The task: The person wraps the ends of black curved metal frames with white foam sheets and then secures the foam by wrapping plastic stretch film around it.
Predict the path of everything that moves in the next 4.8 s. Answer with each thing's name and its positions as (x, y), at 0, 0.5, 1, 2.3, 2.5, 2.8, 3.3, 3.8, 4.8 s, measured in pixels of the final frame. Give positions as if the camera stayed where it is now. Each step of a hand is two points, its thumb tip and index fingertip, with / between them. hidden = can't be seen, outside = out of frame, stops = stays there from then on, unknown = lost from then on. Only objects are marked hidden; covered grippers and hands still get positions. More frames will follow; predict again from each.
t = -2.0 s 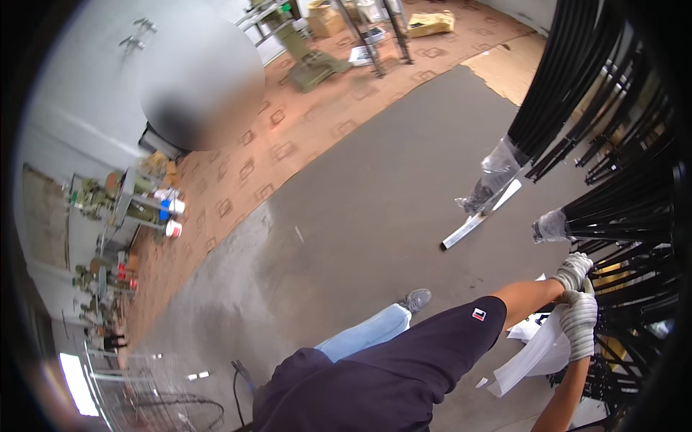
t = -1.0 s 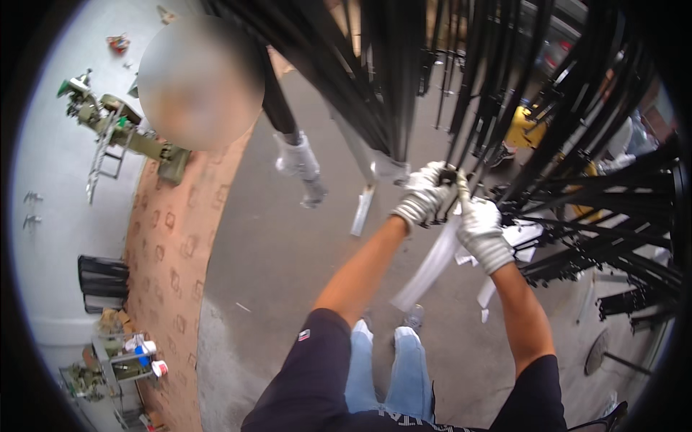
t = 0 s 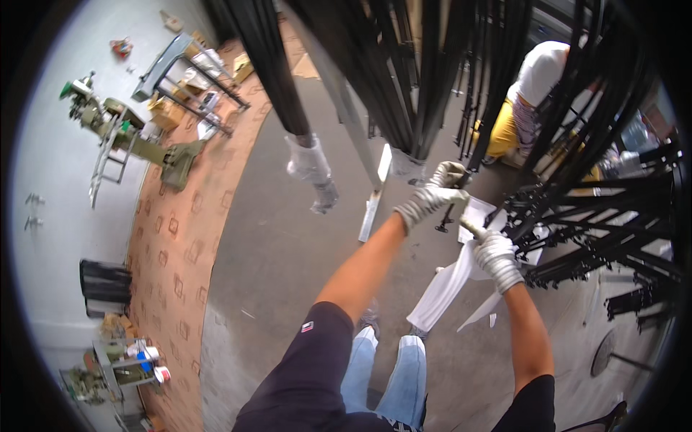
white foam sheet: (449, 283) (415, 267) (422, 265) (532, 262) (619, 308) hidden (536, 393) (489, 384) (486, 313)
bundle of black curved metal frames: (492, 97) (466, 132) (489, 116) outside hidden hidden hidden (629, 94) (604, 147)
left hand: (465, 196)/(464, 172) (447, 192)/(460, 178) (458, 192)/(463, 159) (520, 45)/(513, 23) (549, 3)/outside unknown
right hand: (480, 245)/(466, 222) (469, 254)/(464, 232) (464, 266)/(464, 255) (557, 207)/(586, 55) unknown

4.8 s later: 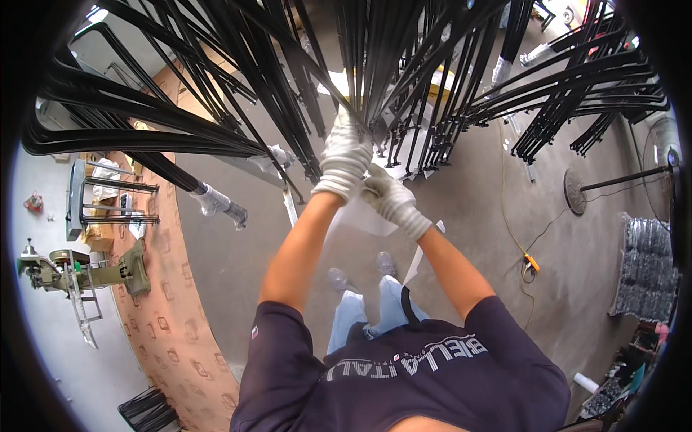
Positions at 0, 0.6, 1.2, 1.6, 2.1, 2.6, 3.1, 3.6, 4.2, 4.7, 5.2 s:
white foam sheet: (365, 219) (343, 174) (328, 225) (368, 229) (387, 224) (360, 230) (313, 245) (288, 241) (281, 223) (288, 214) (284, 233)
bundle of black curved metal frames: (362, 65) (295, 94) (300, 153) (302, 161) (306, 155) (290, 152) (258, 145) (260, 140) (257, 140) (262, 137) (256, 146)
left hand: (362, 136)/(342, 99) (298, 184)/(288, 159) (296, 197)/(297, 177) (308, 196)/(300, 188) (309, 194)/(304, 180) (303, 202)/(305, 190) (295, 203)/(298, 193) (296, 187)/(298, 185) (306, 195)/(305, 186) (308, 179)/(306, 179) (296, 206)/(297, 199)
right hand: (361, 191)/(360, 182) (360, 162)/(349, 151) (344, 211)/(339, 206) (356, 199)/(354, 205) (359, 191)/(361, 194) (378, 199)/(364, 202) (350, 234)/(345, 232) (318, 230)/(316, 222) (314, 223)/(314, 220) (322, 226)/(318, 219) (323, 232)/(321, 224)

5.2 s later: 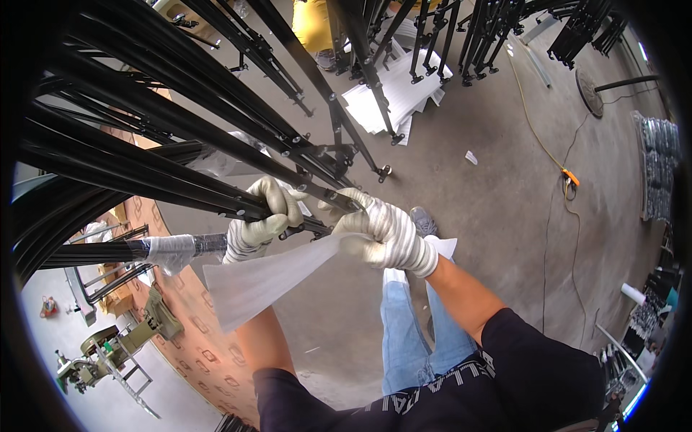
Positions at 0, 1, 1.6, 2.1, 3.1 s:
white foam sheet: (283, 272) (291, 241) (313, 298) (335, 280) (352, 140)
bundle of black curved metal frames: (173, 146) (149, 141) (121, 161) (119, 172) (87, 154)
left hand: (284, 223)/(283, 208) (298, 191)/(292, 169) (267, 234)/(265, 177) (272, 243)/(275, 227) (267, 233)/(270, 204)
right hand: (349, 246)/(340, 233) (361, 229)/(341, 220) (382, 246)/(329, 223) (373, 225)/(325, 208) (391, 106)/(375, 56)

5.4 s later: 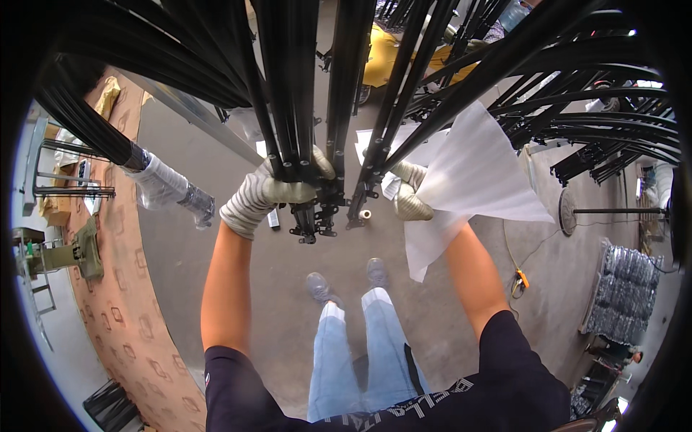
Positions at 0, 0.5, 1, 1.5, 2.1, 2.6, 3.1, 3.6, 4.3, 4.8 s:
white foam sheet: (470, 184) (470, 165) (473, 170) (480, 176) (481, 178) (485, 178) (472, 189) (429, 196) (329, 233) (335, 243)
bundle of black curved metal frames: (292, 97) (289, 107) (294, 109) (294, 109) (274, 109) (263, 97) (276, 100) (294, 108) (334, 114) (321, 116)
small bunch of black curved metal frames: (422, 86) (426, 77) (429, 82) (432, 87) (416, 103) (418, 109) (415, 111) (428, 115) stops
left hand: (310, 176)/(315, 163) (285, 179)/(305, 151) (294, 195)/(309, 160) (295, 173)/(307, 155) (294, 172)/(301, 156) (294, 203)/(316, 181) (294, 205)/(311, 161) (246, 141)/(295, 135) (310, 199)/(319, 162) (328, 199)/(308, 170)
right hand: (410, 184)/(369, 150) (422, 168)/(383, 134) (433, 170)/(391, 136) (442, 174)/(398, 139) (447, 184)/(401, 150) (454, 193)/(406, 158) (463, 192)/(405, 157) (430, 175)/(415, 133) (331, 206)/(332, 181) (326, 204)/(321, 180)

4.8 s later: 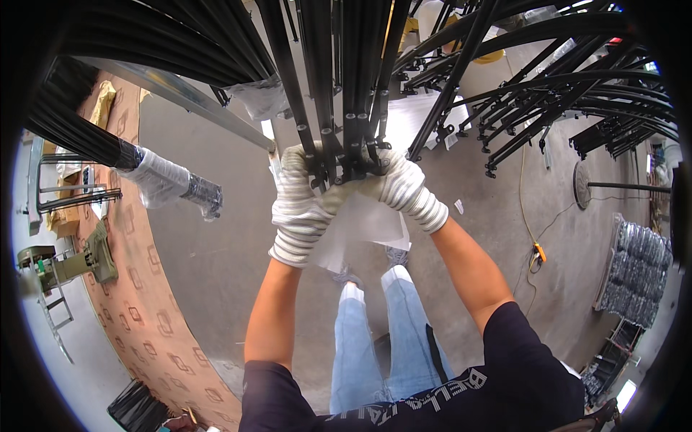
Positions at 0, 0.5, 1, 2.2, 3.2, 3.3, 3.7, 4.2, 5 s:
white foam sheet: (359, 225) (374, 228) (355, 231) (357, 235) (368, 229) (380, 229) (349, 231) (336, 240) (355, 204)
bundle of black curved metal frames: (337, 86) (342, 81) (334, 80) (335, 88) (345, 97) (342, 98) (338, 94) (319, 95) (311, 91)
left hand: (350, 176)/(326, 146) (355, 170)/(337, 143) (350, 163)/(343, 149) (319, 161)/(319, 137) (311, 192)/(322, 165) (307, 188)/(319, 157) (308, 197)/(320, 164) (301, 194)/(308, 171) (287, 161)/(283, 157)
right hand: (347, 182)/(341, 156) (354, 185)/(341, 167) (353, 178)/(341, 169) (354, 180)/(341, 176) (356, 180)/(346, 167) (359, 183)/(346, 166) (382, 191)/(353, 163) (371, 194)/(352, 160) (383, 163)/(365, 126)

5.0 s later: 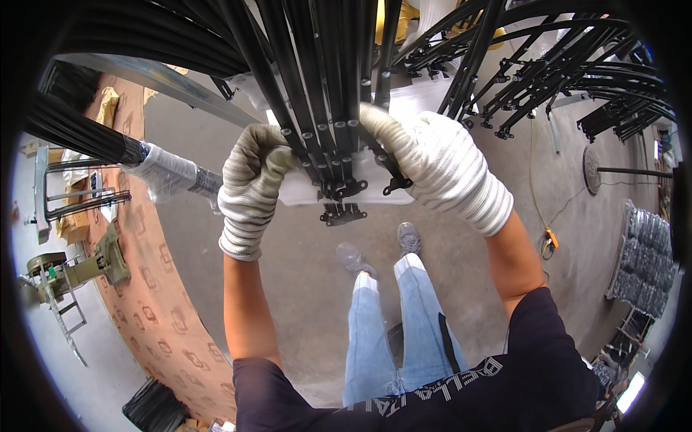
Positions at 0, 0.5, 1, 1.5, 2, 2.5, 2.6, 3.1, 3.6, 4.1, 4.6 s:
white foam sheet: (362, 186) (362, 178) (386, 183) (380, 180) (343, 122) (371, 219) (371, 226) (342, 218) (321, 195) (312, 204) (338, 195)
bundle of black curved metal frames: (311, 76) (314, 63) (312, 61) (333, 45) (344, 37) (342, 38) (343, 38) (340, 47) (348, 52) (369, 49) (307, 58)
left hand: (291, 146)/(287, 143) (277, 127)/(280, 119) (275, 135)/(269, 128) (327, 136)/(319, 110) (340, 183)/(318, 121) (292, 147)/(316, 142) (319, 173)/(315, 143) (326, 237)/(333, 207) (270, 166)/(262, 133) (284, 168)/(277, 151) (318, 130)/(313, 103)
right hand: (388, 144)/(368, 107) (378, 116)/(379, 110) (360, 128)/(363, 132) (353, 111)/(345, 121) (325, 172)/(322, 128) (319, 136)/(342, 85) (319, 134)/(342, 87) (310, 145)/(315, 135) (344, 120)/(326, 126) (354, 103)/(335, 119) (366, 145)/(376, 123)

